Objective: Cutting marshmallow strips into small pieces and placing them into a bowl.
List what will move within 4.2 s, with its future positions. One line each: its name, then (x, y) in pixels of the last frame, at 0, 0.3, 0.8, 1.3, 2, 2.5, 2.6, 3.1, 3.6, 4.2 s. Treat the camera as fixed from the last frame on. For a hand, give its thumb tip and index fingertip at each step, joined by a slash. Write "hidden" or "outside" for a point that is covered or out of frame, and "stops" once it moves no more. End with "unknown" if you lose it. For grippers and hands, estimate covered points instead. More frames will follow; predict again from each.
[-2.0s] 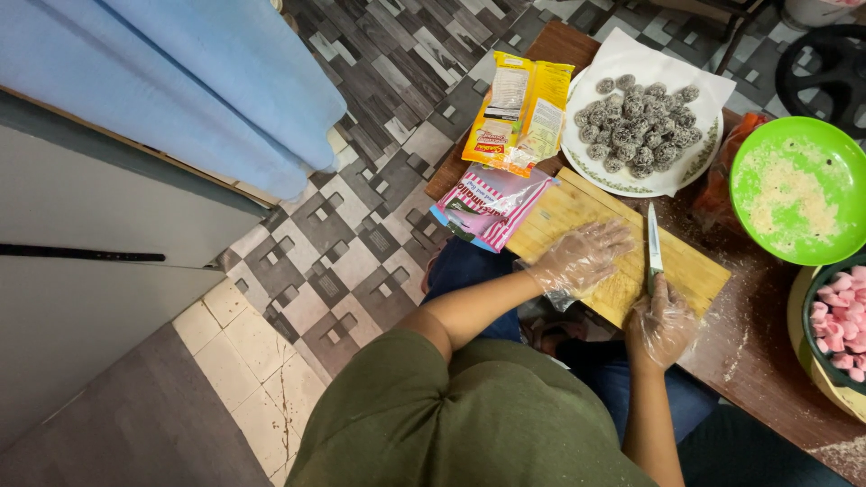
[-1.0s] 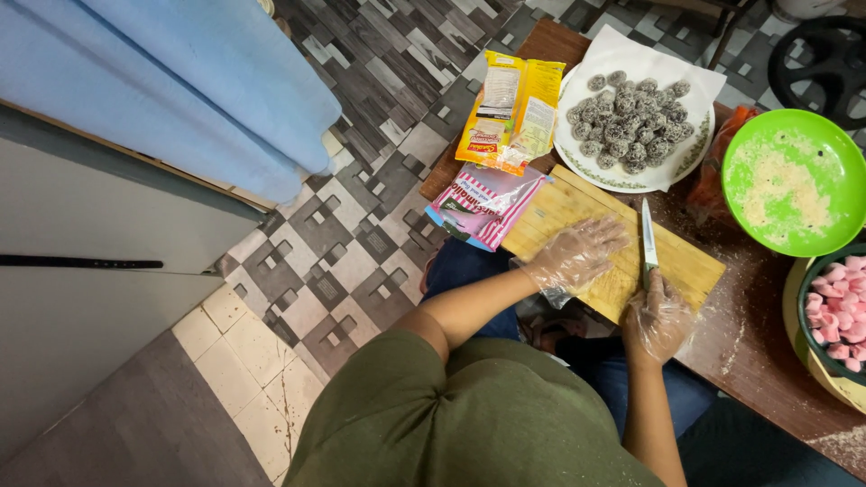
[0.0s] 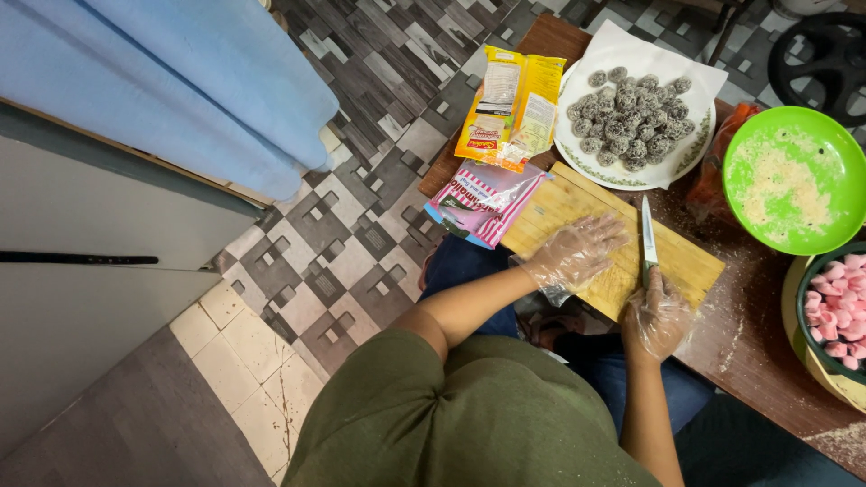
knife with pale green handle: (651, 258) (650, 258) (650, 258) (650, 259) (649, 259) (647, 260) (647, 258) (650, 264) (634, 265) (718, 317)
right hand: (645, 288)/(648, 266) (644, 288)/(647, 267) (639, 289)/(641, 270) (641, 289)/(645, 266) (645, 288)/(648, 265) (645, 292)/(647, 266) (645, 294)/(645, 265) (644, 289)/(649, 269) (631, 291)/(648, 287) (691, 350)/(722, 335)

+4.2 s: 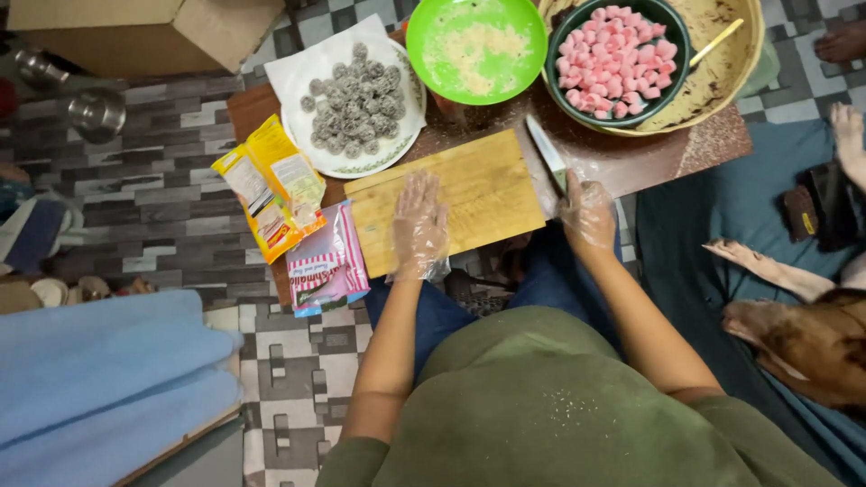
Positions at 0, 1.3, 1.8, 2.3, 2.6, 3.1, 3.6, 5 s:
dark green bowl of pink marshmallows: (617, 60) (617, 60) (619, 59) (639, 43) (559, 92) (416, 182) (319, 236) (314, 246)
left hand: (445, 207)/(435, 178) (442, 205)/(436, 176) (438, 204)/(432, 177) (441, 208)/(433, 181) (440, 220)/(438, 200) (284, 270)/(241, 267) (279, 249)/(270, 245) (276, 260)/(263, 252)
right hand: (566, 202)/(570, 173) (647, 153)/(657, 127) (663, 89)/(699, 66) (678, 80)/(664, 80) unknown

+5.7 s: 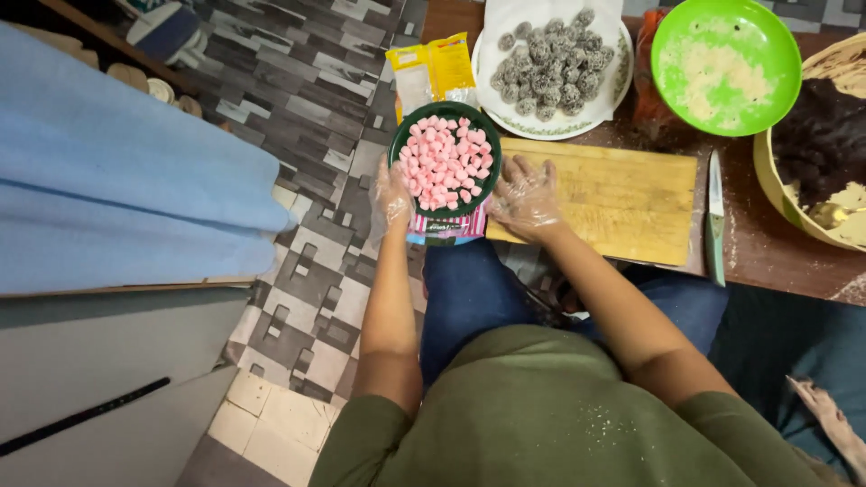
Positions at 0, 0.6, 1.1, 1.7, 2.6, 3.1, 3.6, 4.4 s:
left hand: (393, 164)/(384, 153) (398, 164)/(386, 153) (405, 159)/(396, 147) (403, 164)/(396, 150) (409, 160)/(404, 151) (408, 160)/(399, 148) (419, 164)/(405, 143) (460, 191)/(460, 171)
right hand: (485, 206)/(488, 174) (484, 210)/(497, 187) (498, 210)/(497, 174) (505, 199)/(501, 181) (515, 214)/(512, 175) stops

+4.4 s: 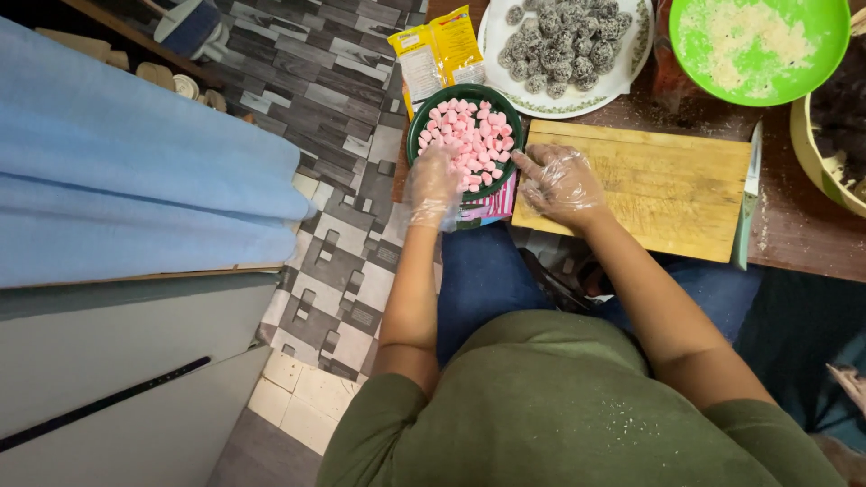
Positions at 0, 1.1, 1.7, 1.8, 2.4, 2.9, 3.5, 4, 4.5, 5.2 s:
left hand: (467, 177)/(466, 157) (486, 146)/(475, 130) (456, 173)/(452, 145) (457, 164)/(462, 140) (449, 158)/(444, 151) (473, 154)/(462, 147) (494, 172)/(482, 149) (490, 151)/(493, 145) (460, 155)/(456, 147) (450, 171)/(450, 159)

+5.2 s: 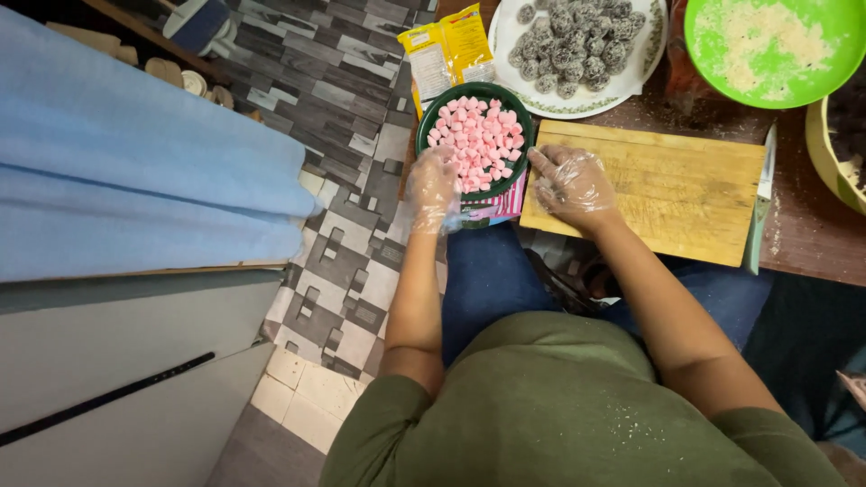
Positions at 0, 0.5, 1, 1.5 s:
left hand: (454, 168)/(454, 157) (468, 174)/(464, 165) (576, 182)/(586, 160) (622, 174)/(624, 160)
right hand: (539, 187)/(530, 158) (541, 182)/(532, 162) (570, 180)/(576, 163) outside

